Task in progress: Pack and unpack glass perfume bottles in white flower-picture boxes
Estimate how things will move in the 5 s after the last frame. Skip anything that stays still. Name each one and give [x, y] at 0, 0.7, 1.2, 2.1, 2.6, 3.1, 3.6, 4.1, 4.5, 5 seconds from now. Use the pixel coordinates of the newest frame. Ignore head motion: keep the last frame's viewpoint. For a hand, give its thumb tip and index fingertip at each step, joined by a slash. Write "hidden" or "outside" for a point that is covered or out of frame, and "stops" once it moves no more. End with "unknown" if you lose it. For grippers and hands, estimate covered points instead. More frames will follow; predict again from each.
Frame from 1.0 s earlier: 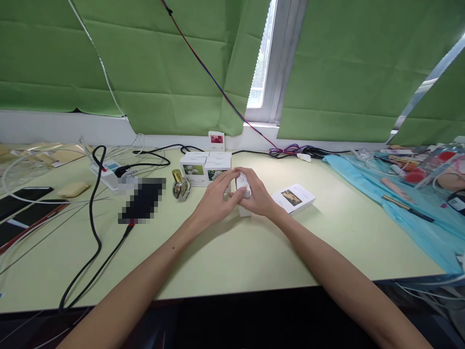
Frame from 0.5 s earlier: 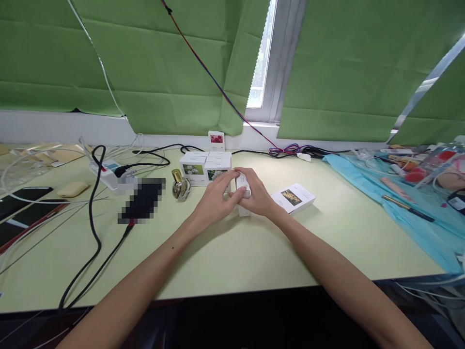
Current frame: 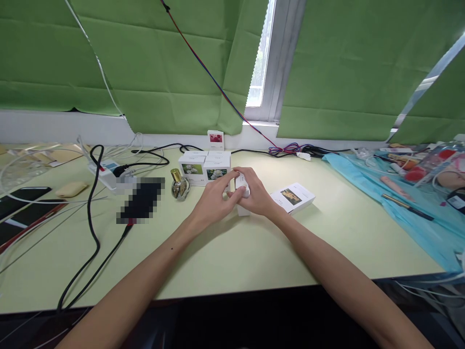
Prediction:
left hand: [243, 187]/[243, 174] [243, 187]/[243, 174] [242, 188]/[242, 176] [242, 187]/[241, 180] [241, 187]/[241, 180] [239, 184]/[241, 180] stops

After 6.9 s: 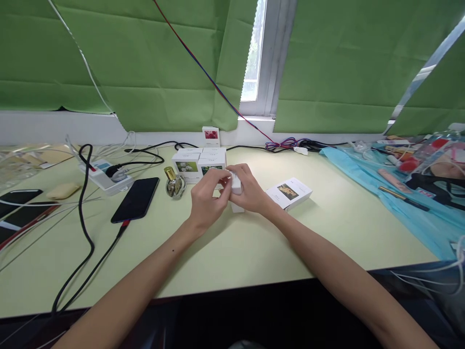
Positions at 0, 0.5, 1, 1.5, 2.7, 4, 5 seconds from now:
white box with red flower picture: [237, 189] [238, 189] [239, 189] [239, 186] [230, 186] [214, 188] [207, 185]
glass perfume bottle with gold cap: [174, 185] [174, 185] [174, 185] [174, 185] [174, 185] hidden [186, 194]
left hand: [228, 180]/[234, 181] [230, 180]/[235, 178] [234, 181]/[239, 181] [230, 182]/[232, 175] [238, 193]/[233, 169] [185, 172]/[172, 156] [182, 173]/[179, 167]
right hand: [225, 191]/[224, 171] [226, 190]/[227, 173] [223, 190]/[227, 173] [231, 184]/[229, 168] [233, 176]/[223, 169] [220, 198]/[224, 185] [217, 199]/[218, 188]

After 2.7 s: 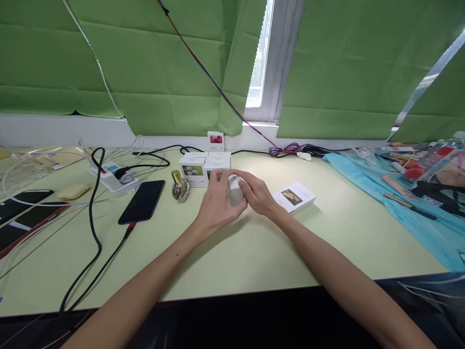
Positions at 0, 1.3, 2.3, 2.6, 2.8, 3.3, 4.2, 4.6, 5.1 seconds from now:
white box with red flower picture: [235, 190] [220, 192] [212, 189] [208, 187] [207, 187] [203, 184] [191, 180] stops
glass perfume bottle with gold cap: [180, 188] hidden [192, 197] [192, 202] stops
left hand: [243, 197]/[239, 173] [192, 176]/[179, 159] [189, 176]/[186, 170] [189, 173]/[189, 174] [193, 167]/[192, 173] [213, 182]/[197, 167] [201, 179]/[185, 167] [202, 175]/[186, 164] [204, 176]/[182, 159]
right hand: [239, 180]/[229, 173] [225, 201]/[228, 188] [222, 203]/[223, 191] [221, 205]/[221, 190] [220, 206]/[220, 190] [217, 213]/[215, 191] stops

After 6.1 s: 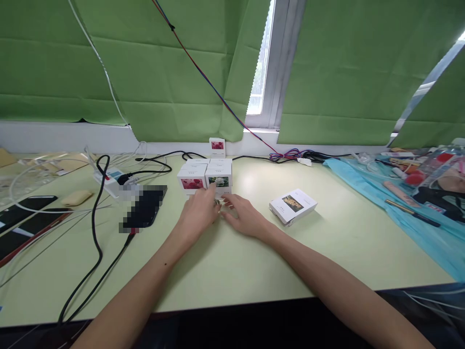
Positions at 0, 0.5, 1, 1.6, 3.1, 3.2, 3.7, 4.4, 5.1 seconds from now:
glass perfume bottle with gold cap: [219, 207] [228, 206] [232, 209] [232, 209] [232, 209] [232, 209] [237, 211] [240, 211] [242, 215]
white box with yellow flower picture: [293, 206] [293, 206] [287, 211] [284, 208] [276, 200] [276, 200] [276, 201] [259, 204] [255, 201]
left hand: [215, 205]/[215, 195] [237, 194]/[233, 188] [243, 189]/[238, 183] [224, 201]/[226, 192] [230, 198]/[231, 197] [230, 198]/[232, 196] [237, 201]/[238, 198] [247, 223]/[242, 203] [246, 223]/[240, 217]
right hand: [223, 213]/[219, 200] [244, 191]/[241, 187] [270, 214]/[272, 192] [271, 218]/[267, 197] [260, 212]/[257, 197] [261, 209]/[256, 198] [262, 200]/[252, 194] [262, 193]/[246, 188] [260, 194]/[245, 193]

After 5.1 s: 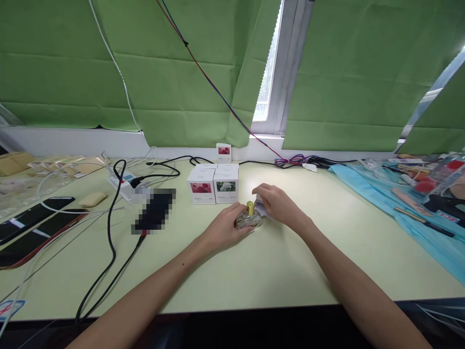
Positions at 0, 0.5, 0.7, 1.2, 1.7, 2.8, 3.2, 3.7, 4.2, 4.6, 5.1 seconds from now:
glass perfume bottle with gold cap: [249, 218] [252, 218] [252, 220] [252, 220] [252, 220] [250, 218] [249, 218] [251, 217] [253, 215] [257, 211] [259, 209]
white box with yellow flower picture: [263, 205] [263, 193] [264, 190] [259, 192] [246, 199] [239, 202] stops
left hand: [253, 226]/[247, 220] [255, 227]/[251, 218] [249, 210]/[252, 212] [240, 206]/[239, 198] [242, 208]/[241, 196] [238, 213]/[231, 203] [242, 211]/[236, 197] [240, 211]/[235, 196] [241, 201]/[234, 198] stops
right hand: [267, 199]/[252, 197] [273, 187]/[259, 184] [277, 182]/[264, 178] [275, 182]/[261, 180] [263, 193]/[248, 193] [242, 205]/[253, 209] [244, 212]/[252, 213] [249, 210]/[250, 209] [252, 215]/[251, 207] [257, 210]/[256, 203] [259, 207]/[263, 202]

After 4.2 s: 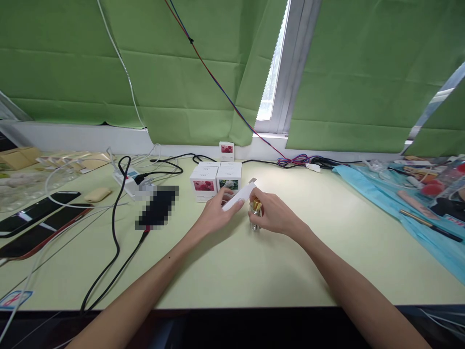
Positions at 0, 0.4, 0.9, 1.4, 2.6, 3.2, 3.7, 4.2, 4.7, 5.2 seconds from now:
glass perfume bottle with gold cap: [256, 214] [259, 210] [262, 208] [266, 205] [269, 191] stops
white box with yellow flower picture: [239, 197] [240, 198] [242, 198] [246, 204] stops
left hand: [243, 200]/[237, 196] [245, 201]/[236, 197] [245, 203]/[236, 197] [249, 212]/[241, 198] [245, 224]/[243, 197] [247, 224]/[246, 198] [249, 224]/[246, 195] stops
right hand: [254, 214]/[254, 206] [260, 209]/[258, 202] [262, 206]/[266, 201] [265, 206]/[263, 195] [270, 187]/[274, 180] [267, 187]/[272, 182] [263, 189]/[269, 185] [260, 190]/[266, 187] stops

